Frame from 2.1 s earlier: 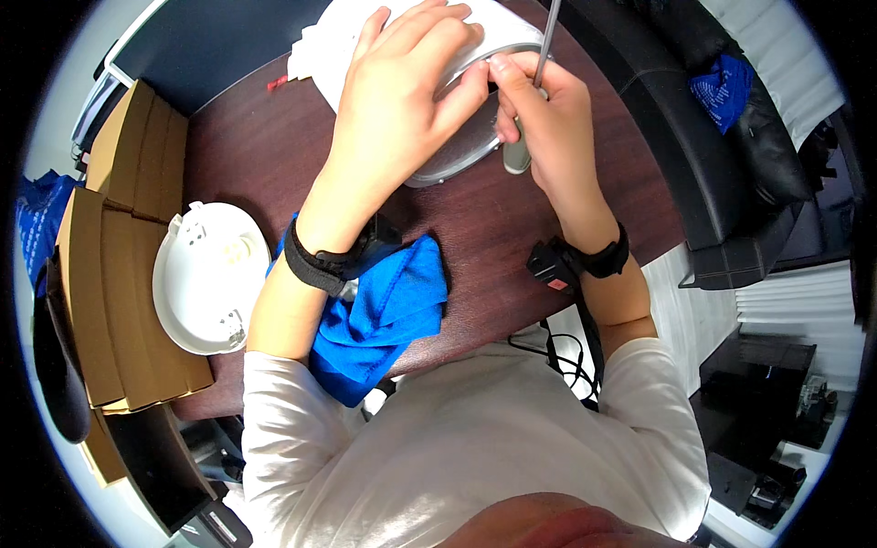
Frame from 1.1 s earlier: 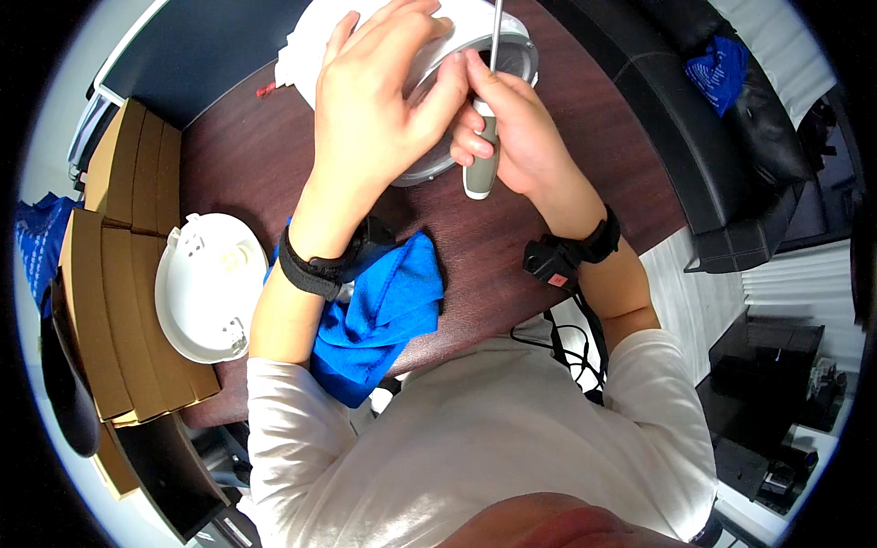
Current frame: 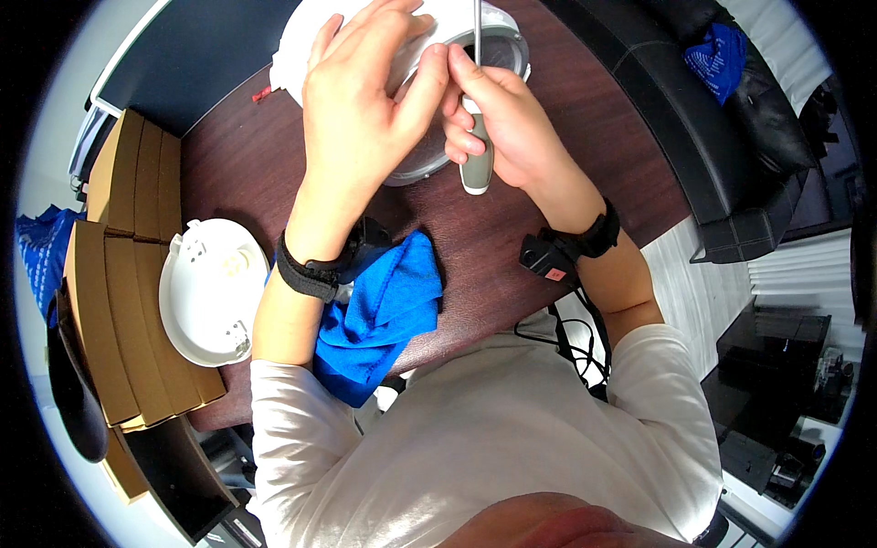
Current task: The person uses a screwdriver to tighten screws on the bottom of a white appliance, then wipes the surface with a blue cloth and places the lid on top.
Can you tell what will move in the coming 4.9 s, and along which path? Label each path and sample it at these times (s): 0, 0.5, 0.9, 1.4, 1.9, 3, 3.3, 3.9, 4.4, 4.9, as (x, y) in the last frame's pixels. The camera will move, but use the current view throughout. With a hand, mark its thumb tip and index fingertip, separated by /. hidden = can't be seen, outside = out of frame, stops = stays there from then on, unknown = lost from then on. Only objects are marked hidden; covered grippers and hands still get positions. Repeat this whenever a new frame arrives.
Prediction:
gray-handled screwdriver: (477, 93) (477, 92) (473, 97) (477, 93) (470, 98) (478, 98) (483, 95) (575, 115) (559, 105) (553, 86)
white round appliance body: (406, 68) (407, 69) (408, 69) (409, 69) (410, 70) (413, 71) (410, 70) (396, 68) (384, 72) (387, 73)
left hand: (442, 47)/(435, 23) (431, 40)/(427, 24) (432, 44)/(429, 22) (434, 39)/(425, 19) (437, 42)/(420, 22) (441, 43)/(420, 29) (433, 40)/(414, 28) (401, 22)/(418, 17) (392, 15)/(406, 17) (390, 15)/(404, 35)
right hand: (458, 47)/(444, 106) (459, 41)/(447, 105) (455, 48)/(443, 114) (458, 45)/(449, 113) (447, 54)/(439, 120) (456, 50)/(447, 116) (461, 50)/(452, 115) (562, 112)/(584, 132) (549, 110)/(579, 125) (550, 94)/(585, 109)

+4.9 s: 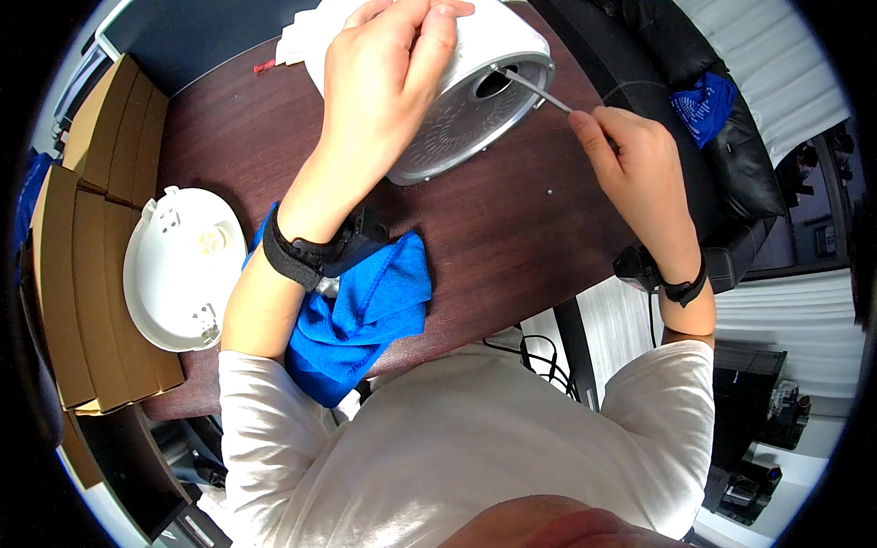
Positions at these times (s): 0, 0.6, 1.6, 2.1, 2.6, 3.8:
gray-handled screwdriver: (574, 115) (576, 117) (596, 97) (564, 138) (574, 142) (554, 149)
left hand: (453, 13)/(452, 36) (432, 11)/(446, 26) (487, 74)/(501, 26) (476, 76)/(501, 27) (483, 82)/(512, 34) (477, 78)/(503, 28)
right hand: (572, 122)/(597, 141) (574, 124)/(602, 144) (595, 100)/(630, 116) (554, 126)/(568, 187) (572, 148)/(579, 169) (551, 137)/(556, 188)

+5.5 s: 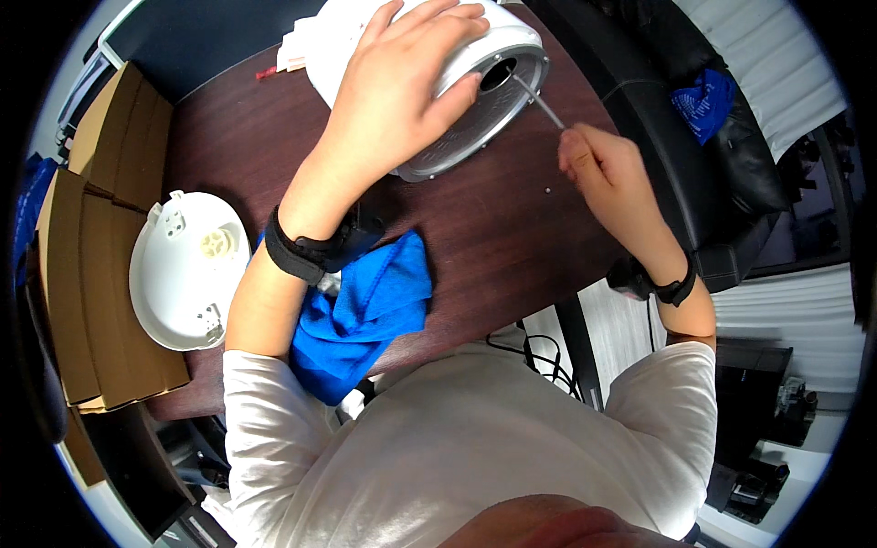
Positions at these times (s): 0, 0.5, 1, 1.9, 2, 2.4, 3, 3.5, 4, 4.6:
gray-handled screwdriver: (569, 136) (570, 121) (572, 120) (582, 123) (581, 123) (553, 155) (570, 133) (551, 141) (566, 144) (572, 130)
right hand: (562, 135)/(568, 166) (565, 125)/(582, 142) (570, 126)/(584, 143) (579, 126)/(599, 145) (578, 126)/(600, 144) (545, 133)/(552, 185) (564, 134)/(576, 158) (545, 134)/(556, 178) (555, 148)/(558, 181) (566, 134)/(582, 153)

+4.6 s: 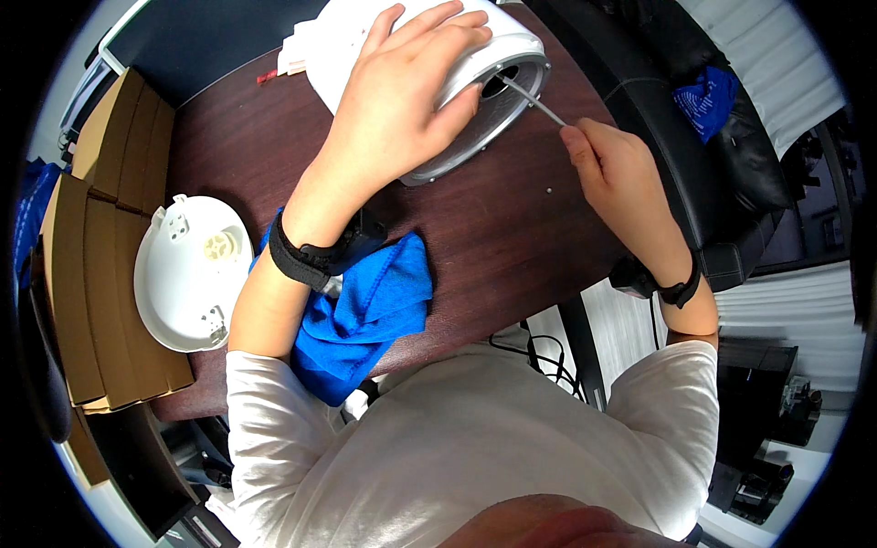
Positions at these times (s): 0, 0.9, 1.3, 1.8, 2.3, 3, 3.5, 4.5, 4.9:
gray-handled screwdriver: (570, 130) (569, 123) (538, 169) (576, 148) (592, 128) (593, 115) (589, 118) (566, 143) (543, 172)
white round appliance body: (428, 74) (425, 72) (404, 71) (401, 68) (403, 63) (426, 65) stops
left hand: (477, 86)/(499, 37) (470, 83)/(494, 35) (462, 86)/(477, 35) (480, 97)/(494, 46) (489, 91)/(502, 42) (470, 89)/(486, 45) stops
right hand: (564, 134)/(581, 153) (560, 125)/(579, 146) (538, 139)/(552, 191) (564, 136)/(573, 174) (585, 122)/(601, 154) (588, 116)/(607, 128) (583, 119)/(602, 134) (551, 137)/(570, 182) (542, 145)/(543, 198)

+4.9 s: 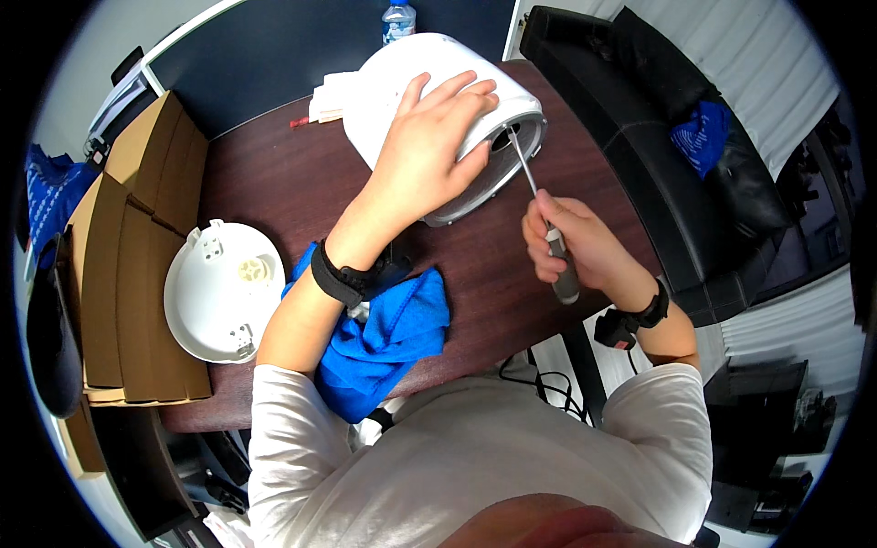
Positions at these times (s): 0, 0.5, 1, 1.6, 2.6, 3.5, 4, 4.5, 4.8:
gray-handled screwdriver: (543, 212) (570, 176) (571, 174) (577, 164) (547, 207) (557, 224) (546, 220) (573, 190) (573, 183)
white round appliance body: (444, 127) (446, 127) (444, 127) (443, 127) (437, 129) (413, 126) (419, 128) (435, 129) (434, 129)
right hand: (542, 190)/(543, 234) (566, 175)/(582, 194) (567, 175)/(585, 194) (569, 164)/(588, 179) (537, 186)/(540, 226) (540, 229)/(539, 219) (541, 247)/(544, 231) (573, 210)/(585, 194) (575, 207)/(589, 189)

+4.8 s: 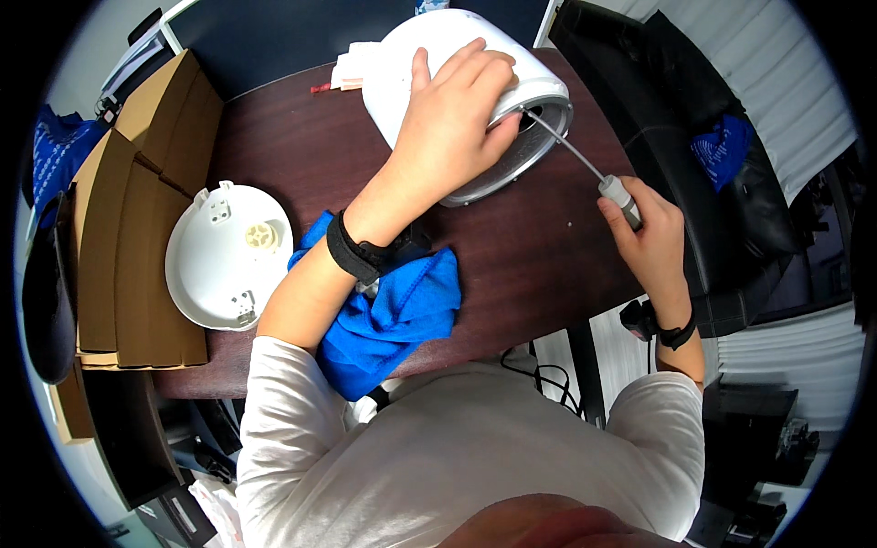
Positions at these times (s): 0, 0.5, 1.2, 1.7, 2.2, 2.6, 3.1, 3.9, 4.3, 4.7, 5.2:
gray-handled screwdriver: (600, 177) (603, 177) (616, 171) (620, 174) (590, 195) (600, 185) (577, 200) (613, 174) (630, 149) (625, 144) (607, 161)
left hand: (509, 113)/(509, 79) (506, 114)/(509, 79) (505, 114)/(509, 83) (518, 114)/(530, 72) (509, 111)/(520, 70) (511, 113)/(522, 73) (512, 110)/(523, 70) (510, 110)/(521, 68) (507, 108)/(508, 78) stops
right hand: (599, 202)/(615, 186) (603, 201)/(621, 183) (620, 197)/(639, 176) (623, 198)/(634, 197) (598, 207)/(587, 232) (603, 197)/(616, 210) (584, 205)/(577, 245) (607, 197)/(633, 185) (627, 173)/(654, 155) (626, 163)/(648, 158) (610, 170)/(612, 186)

